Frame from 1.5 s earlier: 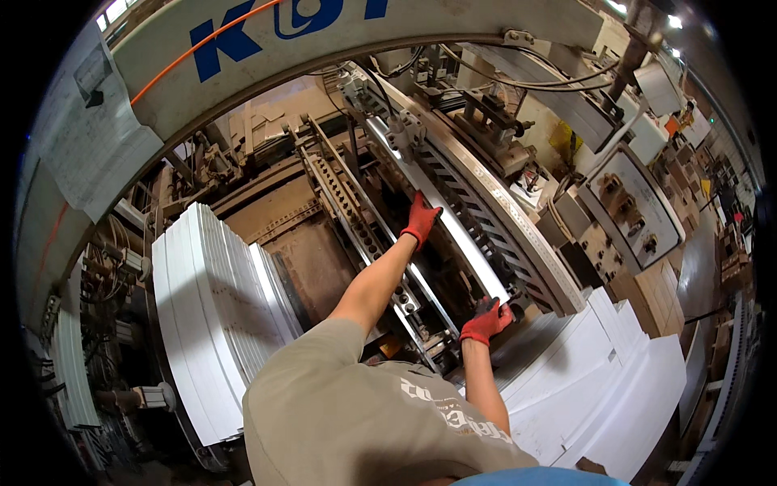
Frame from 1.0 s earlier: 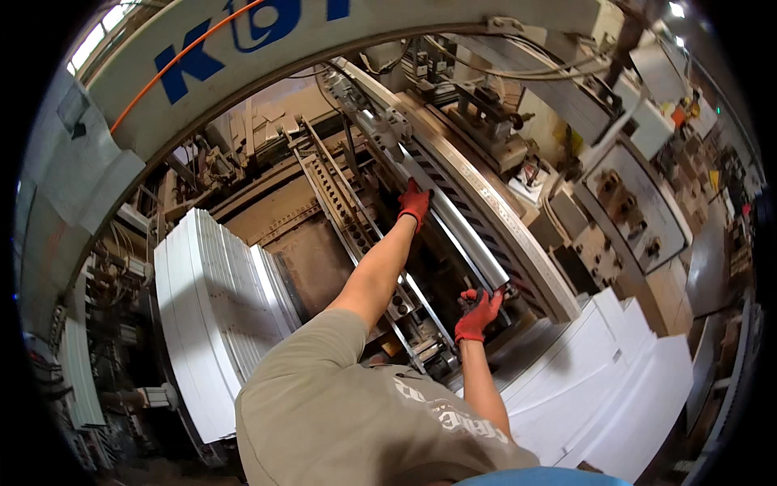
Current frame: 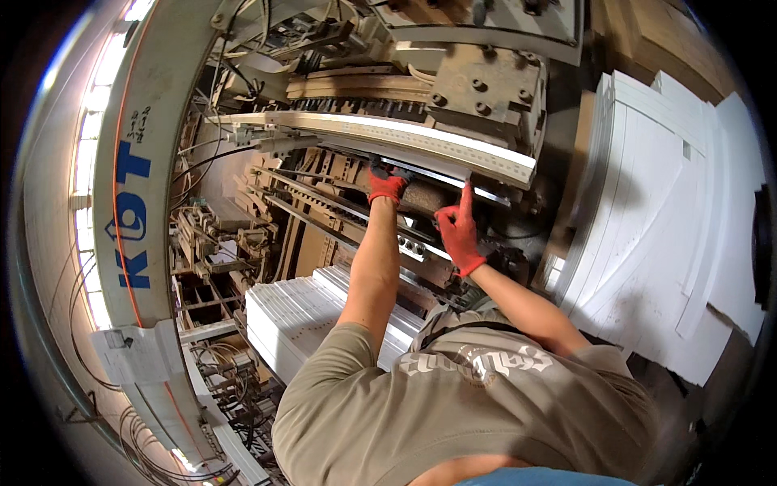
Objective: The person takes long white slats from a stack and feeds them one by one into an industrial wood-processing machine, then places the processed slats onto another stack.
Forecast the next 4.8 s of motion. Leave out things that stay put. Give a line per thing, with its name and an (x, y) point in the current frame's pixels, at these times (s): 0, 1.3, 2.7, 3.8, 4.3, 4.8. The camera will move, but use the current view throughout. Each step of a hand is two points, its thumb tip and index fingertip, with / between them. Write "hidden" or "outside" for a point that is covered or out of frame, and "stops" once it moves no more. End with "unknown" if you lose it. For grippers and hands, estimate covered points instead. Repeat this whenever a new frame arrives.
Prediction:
long white slat: (391, 156) (385, 140) (361, 159) (344, 307) (369, 310) (382, 300)
left hand: (372, 153)/(384, 153) (395, 145)/(409, 145) (421, 176)/(433, 177) (395, 324)/(384, 330) (428, 316)/(421, 312) (447, 327)/(442, 324)
right hand: (443, 215)/(465, 186) (455, 249)/(452, 245) (462, 249)/(458, 236) (457, 247)/(450, 233) (463, 236)/(464, 231) (465, 240)/(464, 236)

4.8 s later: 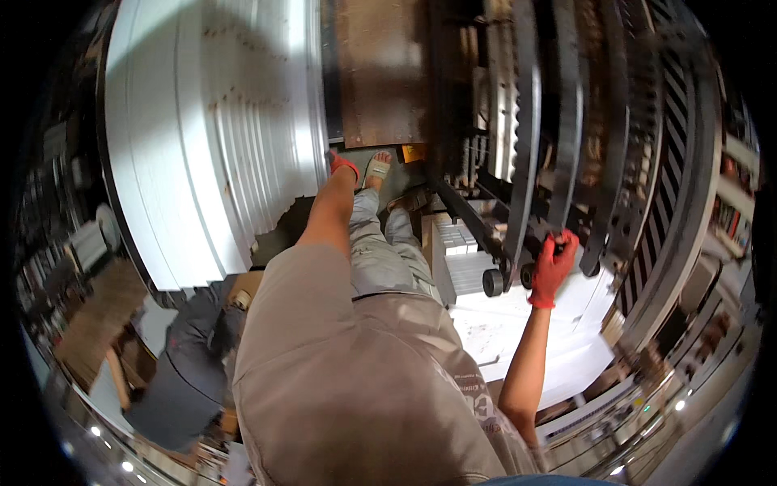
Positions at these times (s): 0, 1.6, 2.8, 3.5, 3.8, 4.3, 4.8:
long white slat: hidden (557, 349) (592, 131) (620, 100) (625, 97) (621, 101) (604, 104)
left hand: (354, 187)/(345, 173) (522, 309)/(532, 295) (592, 114)/(587, 106) (614, 115)/(607, 73) (615, 94)/(609, 56) (604, 98)/(601, 104) (609, 98)/(600, 96)
right hand: (552, 235)/(556, 234) (533, 333)/(544, 334) (565, 289)/(567, 284) (592, 235)/(593, 231) (593, 223)/(596, 217) (591, 223)/(598, 214) (535, 233)/(550, 224)

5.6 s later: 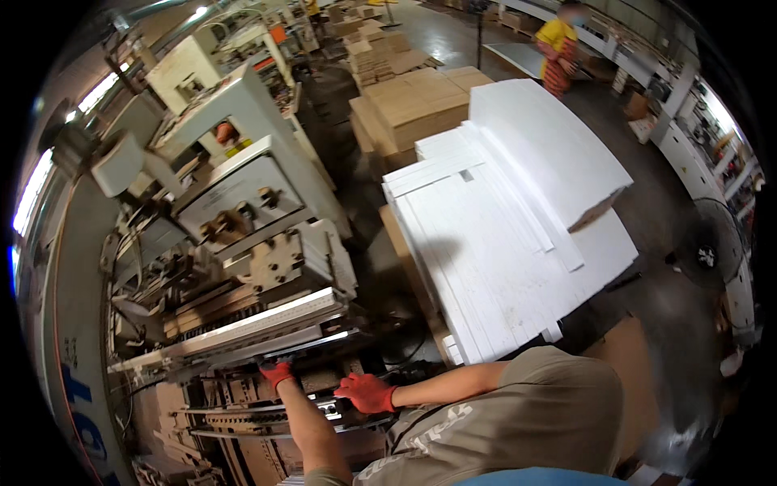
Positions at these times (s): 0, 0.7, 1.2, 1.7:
left hand: (249, 358)/(257, 348) (256, 350)/(266, 341) (255, 349)/(266, 337) (256, 347)/(268, 334)

